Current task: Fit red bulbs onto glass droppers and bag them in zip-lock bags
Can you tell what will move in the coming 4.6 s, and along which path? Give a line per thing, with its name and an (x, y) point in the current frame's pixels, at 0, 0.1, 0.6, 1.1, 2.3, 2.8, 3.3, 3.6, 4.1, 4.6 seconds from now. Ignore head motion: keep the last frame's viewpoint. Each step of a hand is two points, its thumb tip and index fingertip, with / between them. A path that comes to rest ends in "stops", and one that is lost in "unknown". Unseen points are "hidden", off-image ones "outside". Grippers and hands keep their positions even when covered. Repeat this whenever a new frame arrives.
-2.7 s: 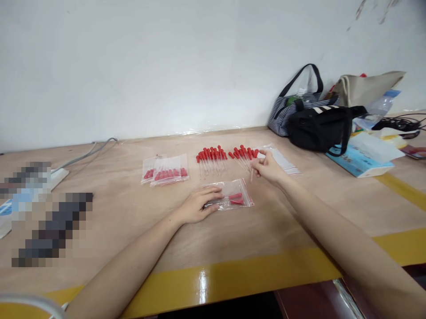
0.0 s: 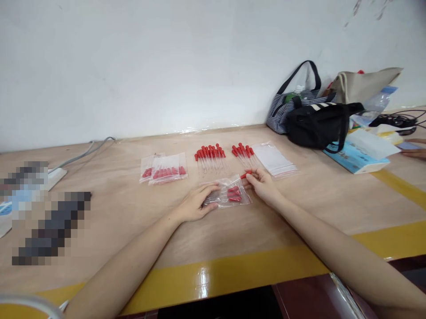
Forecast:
glass dropper with red bulb: (237, 180) (240, 179) (234, 184) (227, 189) hidden hidden hidden hidden hidden hidden
glass dropper with red bulb: hidden hidden hidden hidden hidden (252, 166) (253, 169) (251, 172) (236, 185) (226, 189)
right hand: (245, 174)/(248, 171) (243, 178)/(245, 175) (236, 180)/(237, 178) (240, 185)/(235, 180) (238, 155)/(238, 154) (250, 163)/(263, 147) (249, 169)/(261, 159) (248, 172)/(258, 164) (240, 185)/(240, 182) (238, 177)/(238, 175)

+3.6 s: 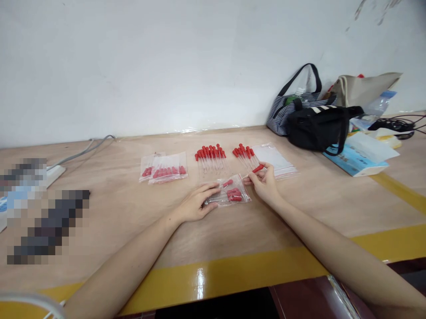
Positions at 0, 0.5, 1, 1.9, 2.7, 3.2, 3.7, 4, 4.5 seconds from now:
clear zip-lock bag: (226, 192) (225, 192) (226, 191) (216, 187) (163, 166) (160, 167) stops
clear zip-lock bag: hidden hidden hidden hidden (269, 155) (268, 156) (252, 156) (220, 200) (225, 200)
glass dropper with red bulb: (252, 173) (236, 185) (226, 190) hidden hidden hidden hidden hidden hidden
left hand: (217, 205)/(223, 190) (217, 204)/(223, 189) (217, 204)/(224, 188) (213, 180)/(215, 176) (164, 164)/(152, 151) (195, 176)/(196, 174) (206, 185)/(209, 178) (212, 195)/(217, 185) (219, 208)/(224, 196)
right hand: (248, 173)/(258, 165) (240, 185)/(240, 183) (239, 178)/(238, 176) (230, 189)/(224, 187) (268, 167)/(272, 168) (271, 166)/(271, 169) (261, 167)/(261, 167) (231, 203)/(232, 202) (250, 155)/(251, 152)

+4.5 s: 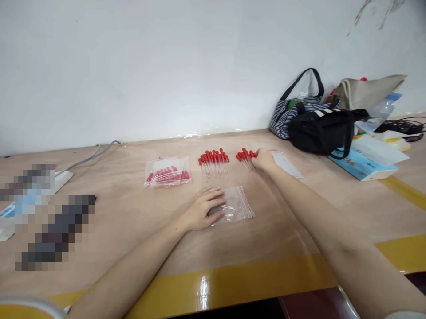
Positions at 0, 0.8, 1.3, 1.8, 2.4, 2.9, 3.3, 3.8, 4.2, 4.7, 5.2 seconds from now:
clear zip-lock bag: (230, 205) (227, 205) (228, 203) (226, 201) (225, 200) (225, 197) (230, 198) stops
glass dropper with red bulb: (256, 158) (259, 178) (253, 182) (241, 199) (233, 202) (229, 204) (233, 204) stops
glass dropper with red bulb: hidden hidden hidden hidden hidden hidden hidden (253, 159) (258, 156) (263, 176) (242, 196)
left hand: (223, 213)/(228, 200) (221, 209)/(226, 201) (223, 210)/(227, 200) (224, 211)/(227, 198) (219, 214)/(228, 201) (220, 213)/(225, 200) (218, 212)/(218, 206) (218, 211)/(223, 201) (219, 211)/(224, 198) stops
right hand: (253, 159)/(255, 156) (258, 176)/(266, 163) (250, 181)/(260, 173) (244, 204)/(250, 195) (243, 202)/(241, 192) (241, 198)/(248, 198) (248, 188)/(252, 188) (246, 161)/(251, 159) (252, 157)/(255, 151) (256, 177)/(266, 165) (248, 196)/(248, 192)

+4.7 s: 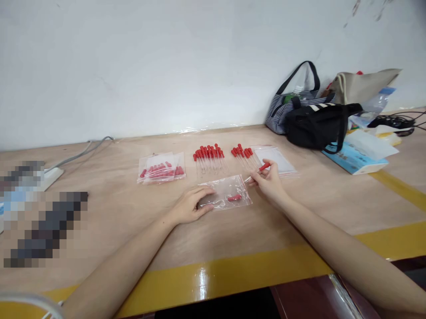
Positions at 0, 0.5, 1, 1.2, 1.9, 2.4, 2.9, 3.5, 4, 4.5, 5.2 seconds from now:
glass dropper with red bulb: (258, 172) (236, 191) (227, 196) (226, 196) hidden hidden hidden hidden hidden hidden hidden
glass dropper with red bulb: hidden hidden hidden hidden (248, 159) (258, 174) (251, 178) (233, 191) (225, 194) hidden hidden
left hand: (213, 207)/(217, 193) (213, 206)/(217, 192) (213, 207)/(218, 194) (213, 207)/(218, 197) (213, 207)/(219, 197) (214, 207)/(220, 198) (214, 207)/(221, 197) (214, 207)/(219, 190) (214, 207)/(220, 193) (213, 207)/(212, 200) (213, 207)/(211, 201)
right hand: (250, 172)/(260, 160) (241, 191)/(243, 187) (239, 192)/(236, 191) (246, 174)/(246, 174) (246, 158)/(246, 156) (254, 177)/(268, 155) (248, 177)/(257, 168) (242, 191)/(241, 186) (243, 183)/(239, 182) unknown

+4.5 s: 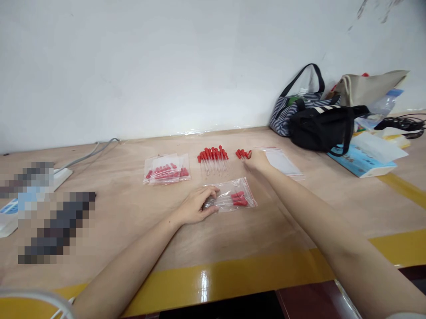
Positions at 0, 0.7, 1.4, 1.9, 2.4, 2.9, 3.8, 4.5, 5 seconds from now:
glass dropper with red bulb: hidden (259, 176) (241, 185) (231, 193) hidden hidden hidden hidden hidden
glass dropper with red bulb: hidden hidden hidden hidden (247, 158) (247, 159) (258, 174) (239, 187) (229, 191)
left hand: (217, 208)/(217, 201) (218, 208)/(216, 202) (218, 208)/(218, 198) (218, 208)/(222, 191) (218, 208)/(224, 197) (217, 209)/(224, 194) unknown

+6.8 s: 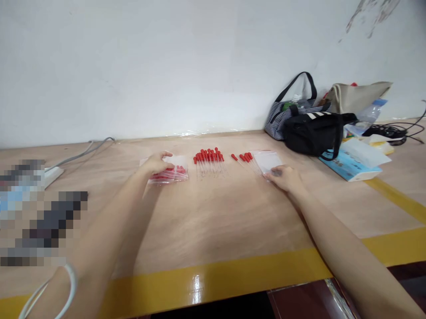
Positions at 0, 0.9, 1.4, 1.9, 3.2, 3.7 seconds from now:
clear zip-lock bag: (170, 167) (179, 168) stops
clear zip-lock bag: (268, 162) (221, 198) (209, 201) (213, 202) stops
glass dropper with red bulb: (238, 163) (238, 163) (238, 163) hidden (237, 182) (228, 195)
left hand: (175, 168)/(173, 156) (212, 198)/(212, 183) (221, 206)/(219, 192) (219, 203)/(224, 190) stops
right hand: (265, 175)/(271, 172) (225, 202)/(221, 203) (239, 162)/(241, 160) unknown

